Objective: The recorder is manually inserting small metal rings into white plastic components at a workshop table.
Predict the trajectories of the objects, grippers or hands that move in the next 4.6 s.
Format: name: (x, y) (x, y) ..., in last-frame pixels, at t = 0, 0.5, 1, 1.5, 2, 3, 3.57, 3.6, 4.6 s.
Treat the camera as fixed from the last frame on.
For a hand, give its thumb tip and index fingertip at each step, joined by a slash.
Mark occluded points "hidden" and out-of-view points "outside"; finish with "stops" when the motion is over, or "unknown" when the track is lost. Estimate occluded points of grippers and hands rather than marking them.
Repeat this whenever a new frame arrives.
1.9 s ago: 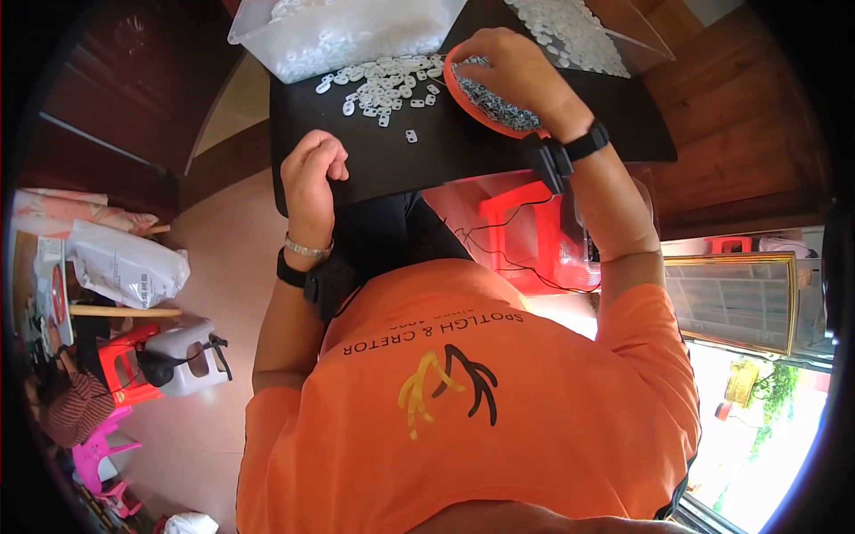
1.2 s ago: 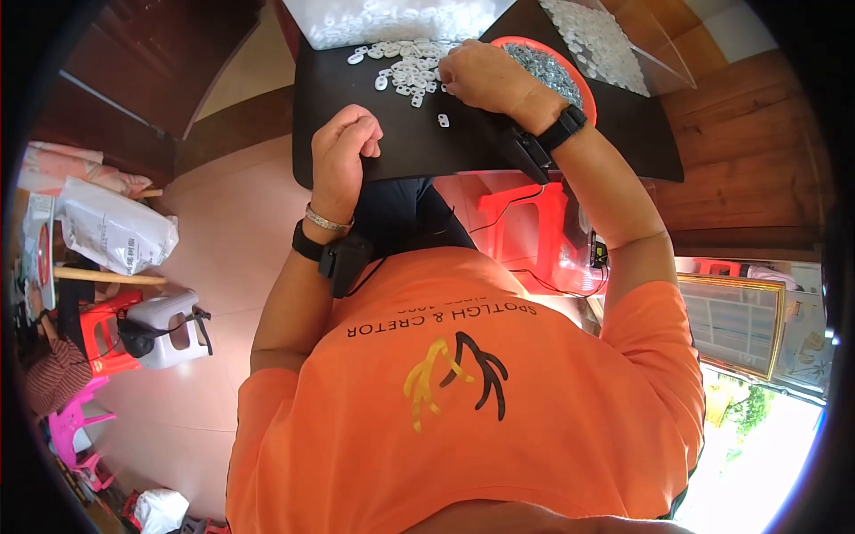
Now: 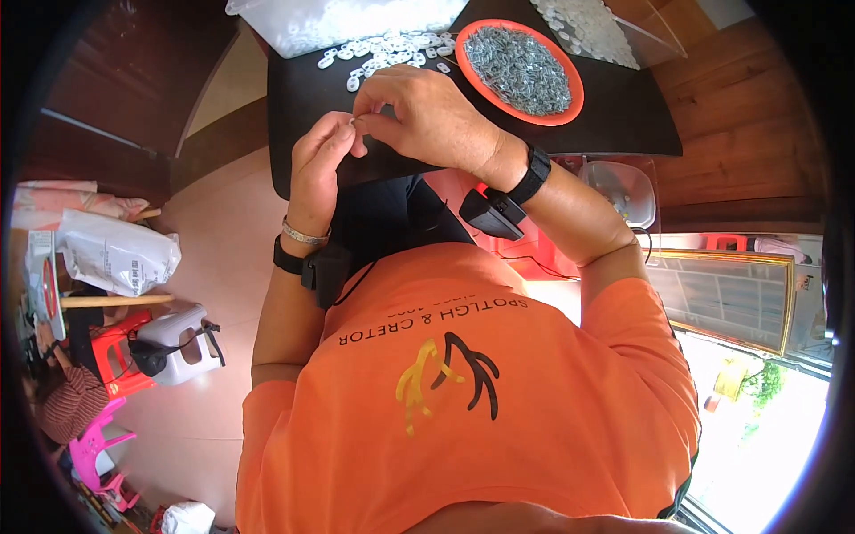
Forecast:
white plastic two-hole insert: (353, 121) (354, 128) (353, 130) (352, 132) (347, 130) (351, 133) (350, 130) (350, 130) (371, 131)
small metal spring: hidden hidden hidden hidden hidden (510, 63) (519, 63) (520, 63) (400, 97)
right hand: (366, 124)/(369, 115) (450, 74)/(444, 57) (480, 53)/(471, 33) (523, 76)/(516, 66) (499, 73)/(496, 67) (515, 65)/(514, 57) (523, 58)/(520, 53) (523, 59)/(520, 54) (410, 89)/(407, 100)

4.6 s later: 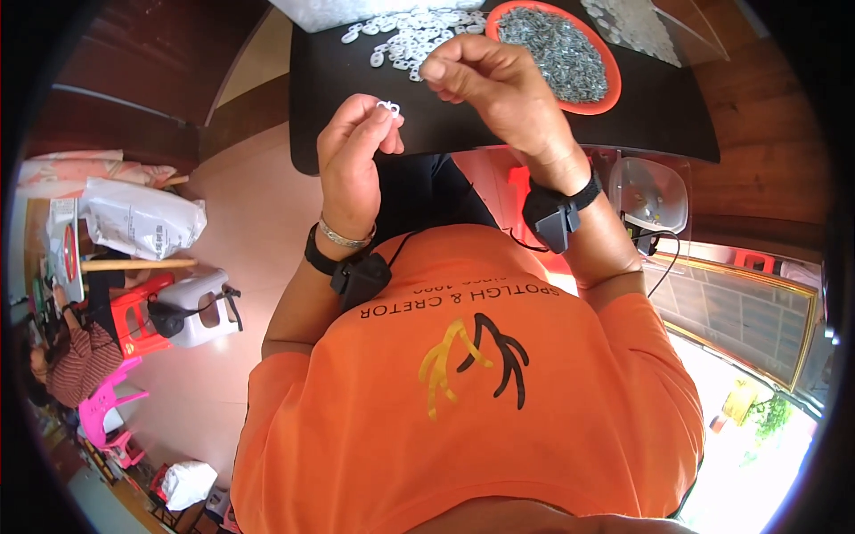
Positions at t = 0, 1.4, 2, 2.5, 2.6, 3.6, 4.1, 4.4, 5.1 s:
white plastic two-hole insert: (390, 108) hidden (339, 88) (342, 90) (340, 93) (362, 107) (363, 109) (379, 120) (381, 125)
small metal spring: (421, 75) hidden (342, 79) (344, 82) (343, 84) (363, 98) (365, 99) (383, 111) (385, 119)
white oval plastic shell: hidden hidden hidden hidden (394, 54) (386, 116) (397, 105) (398, 103) (391, 108)
left hand: (382, 109)/(397, 120) (375, 129)/(385, 140) (336, 91)/(348, 100) (338, 93)/(349, 102) (337, 95)/(349, 104) (351, 113)/(370, 115) (354, 113)/(373, 118) (373, 122)/(383, 134) (376, 126)/(383, 141)
right hand: (431, 66)/(428, 78) (380, 118)/(386, 124) (387, 53)/(378, 41) (392, 54)/(399, 44) (394, 47)/(401, 44) (401, 114)/(389, 106) (406, 109)/(394, 93) (412, 98)/(396, 90) (404, 107)/(392, 97)

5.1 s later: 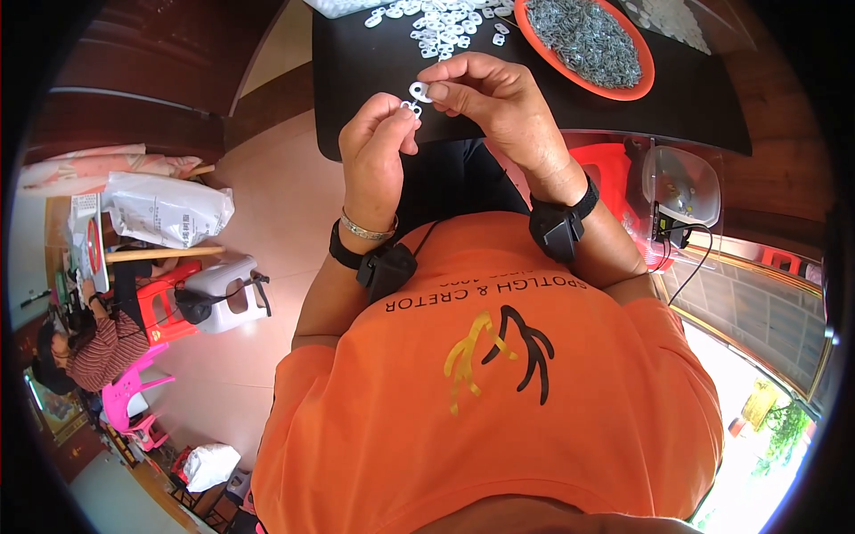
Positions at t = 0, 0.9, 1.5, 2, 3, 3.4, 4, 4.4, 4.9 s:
white plastic two-hole insert: (412, 108) (428, 108) (434, 108) (429, 115) (435, 109) hidden hidden hidden hidden
white oval plastic shell: (421, 91) (427, 96) (433, 97) (429, 109) (434, 105) hidden hidden hidden hidden
left hand: (407, 110)/(414, 125) (410, 99)/(433, 107) (416, 95)/(435, 108) (406, 98)/(429, 112) (403, 101)/(424, 120) (377, 103)/(396, 118) (378, 101)/(395, 115) (381, 100)/(398, 113) (410, 88)/(439, 112)
right hand: (435, 90)/(422, 79) (427, 123)/(424, 90) (427, 125)/(428, 89) (423, 131)/(421, 92) (436, 117)/(432, 88) unknown

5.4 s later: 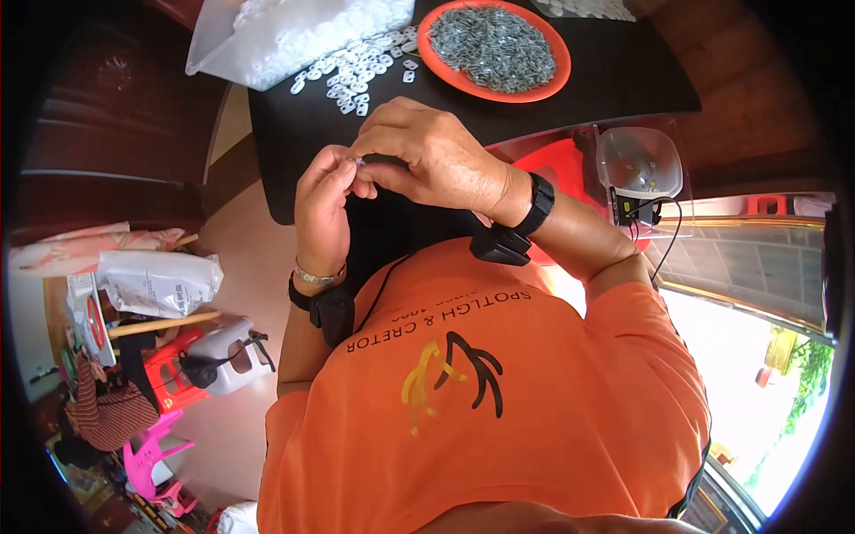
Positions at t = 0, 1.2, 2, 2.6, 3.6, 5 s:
white plastic two-hole insert: (358, 160) (337, 159) (341, 168) (336, 172) (337, 170) (337, 163)
left hand: (346, 161)/(363, 165) (326, 159)/(341, 162) (334, 169)/(347, 176) (329, 174)/(341, 181) (329, 174)/(341, 181) (331, 166)/(344, 172)
right hand: (369, 172)/(358, 154) (478, 49)/(486, 46) (359, 147)/(355, 151) (476, 28)/(493, 30) (481, 39)/(481, 31) (442, 65)/(436, 62)

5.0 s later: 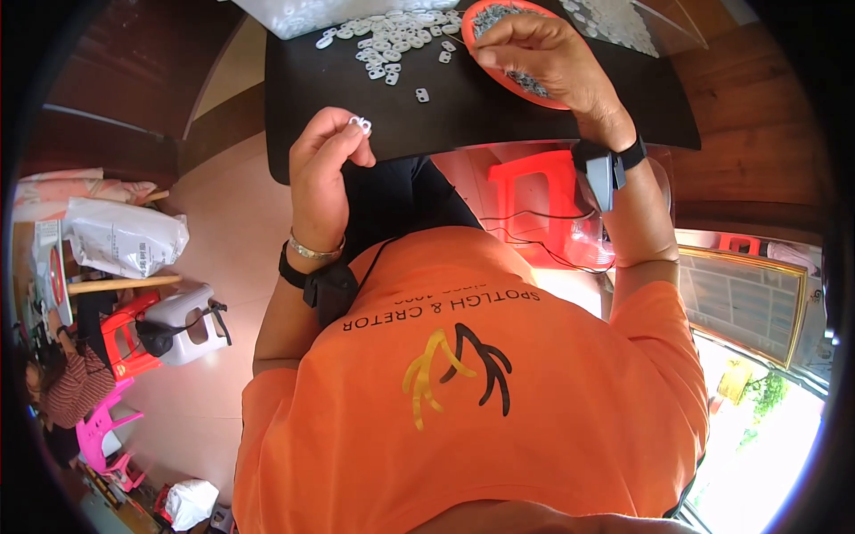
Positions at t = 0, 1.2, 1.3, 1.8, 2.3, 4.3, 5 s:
white plastic two-hole insert: (361, 125) (370, 125) (371, 125) (373, 127) (375, 130) (345, 133) (340, 134)
small metal spring: (472, 52) (383, 107) (380, 113) (378, 121) hidden (348, 121) (343, 123)
left hand: (355, 127)/(365, 137) (365, 127)/(375, 133) (367, 128)/(375, 134) (367, 130)/(375, 138) (369, 132)/(374, 140) (337, 131)/(349, 143) (333, 132)/(344, 144)
right hand: (489, 54)/(482, 50) (393, 106)/(391, 107) (392, 109)/(394, 109) (392, 116)/(394, 115) (390, 120)/(392, 118) (413, 46)/(409, 39) (411, 50)/(402, 37)

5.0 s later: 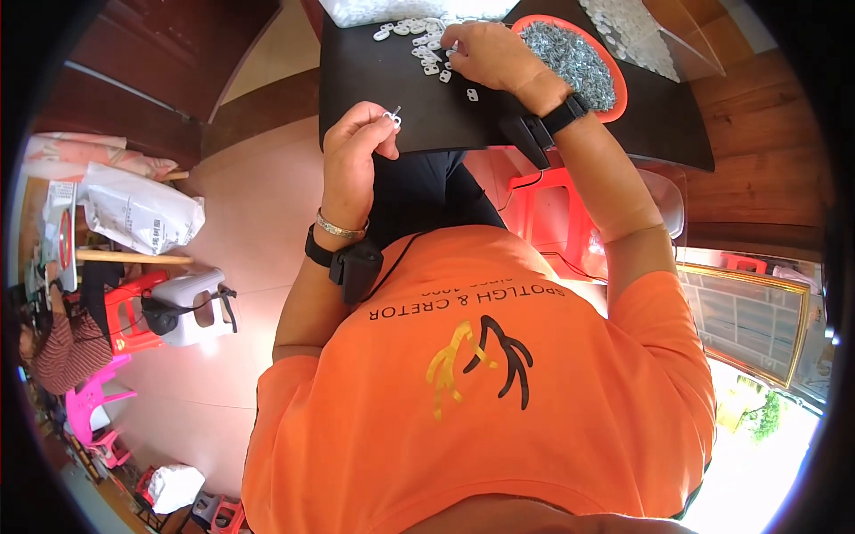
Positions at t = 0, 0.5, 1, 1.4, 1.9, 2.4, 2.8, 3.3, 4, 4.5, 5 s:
white plastic two-hole insert: (393, 120) (388, 115) (385, 102) (393, 102) (406, 116) (405, 120) (405, 118) (416, 127) (424, 131) (427, 134) (431, 138)
small metal spring: (397, 111) (392, 105) (385, 91) (393, 92) (408, 108) (407, 113) hidden hidden hidden hidden hidden
white oval plastic shell: (452, 51) (433, 70) (406, 101) (412, 110) (414, 95) (411, 101) (409, 108) (417, 116) (424, 121) (427, 126) (431, 132)
left hand: (387, 117)/(395, 131) (380, 115)/(390, 127) (373, 104)/(389, 109) (379, 104)/(395, 108) (397, 115)/(407, 123) (399, 120)/(408, 127) (396, 118)/(407, 126) (402, 114)/(417, 124) (402, 110)/(417, 131) (405, 117)/(408, 141) (413, 120)/(419, 147)
right hand: (457, 55)/(449, 42) (444, 49)/(445, 49) (420, 87)/(410, 93) (423, 98)/(413, 102) (432, 91)/(422, 90) (425, 106)/(417, 95) (415, 126)/(410, 108) (414, 145)/(416, 111) (418, 144)/(417, 109) (418, 154)/(418, 113) (421, 154)/(419, 114)

